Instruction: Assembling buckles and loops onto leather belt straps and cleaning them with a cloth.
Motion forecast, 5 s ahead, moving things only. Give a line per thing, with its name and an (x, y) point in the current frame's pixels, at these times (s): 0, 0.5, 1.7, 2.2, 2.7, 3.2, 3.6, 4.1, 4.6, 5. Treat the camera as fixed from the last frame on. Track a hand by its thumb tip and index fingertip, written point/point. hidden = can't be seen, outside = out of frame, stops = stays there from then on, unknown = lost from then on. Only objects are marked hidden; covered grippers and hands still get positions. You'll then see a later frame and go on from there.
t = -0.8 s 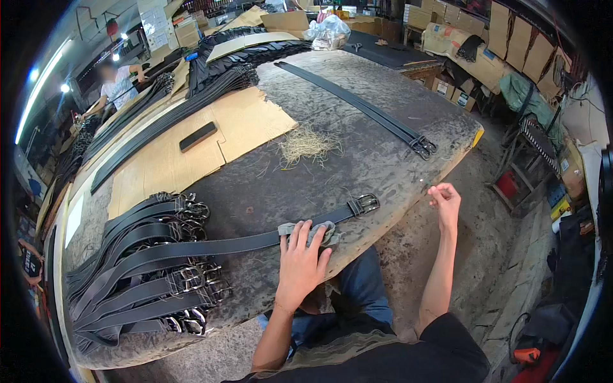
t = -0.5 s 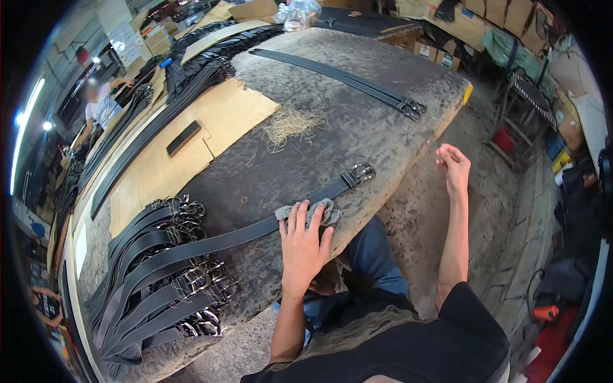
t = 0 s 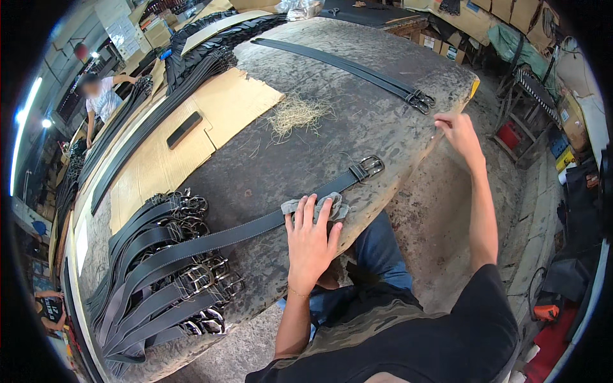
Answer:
black leather belt with metal buckle: (235, 234) (235, 234) (239, 231) (245, 233) (257, 233) (261, 234) (262, 234) (259, 236) (268, 229) (270, 226)
thin green incense stick with glowing tip: (434, 119) (415, 126) (412, 121) (401, 125) (353, 141) (352, 160) (353, 162) (355, 154) (369, 144) (370, 143)
small grey cloth: (314, 206) (316, 206) hidden (323, 198) (335, 198) (336, 202) (336, 201) (335, 194) (314, 181) (323, 186)
right hand: (439, 122)/(439, 117) (423, 130)/(419, 129) (421, 122)/(421, 122) (409, 125)/(403, 118) (361, 137)/(359, 136) (358, 157)/(360, 155) (358, 158)/(360, 156) (361, 148)/(363, 146) (375, 141)/(376, 140) (376, 140)/(377, 139)

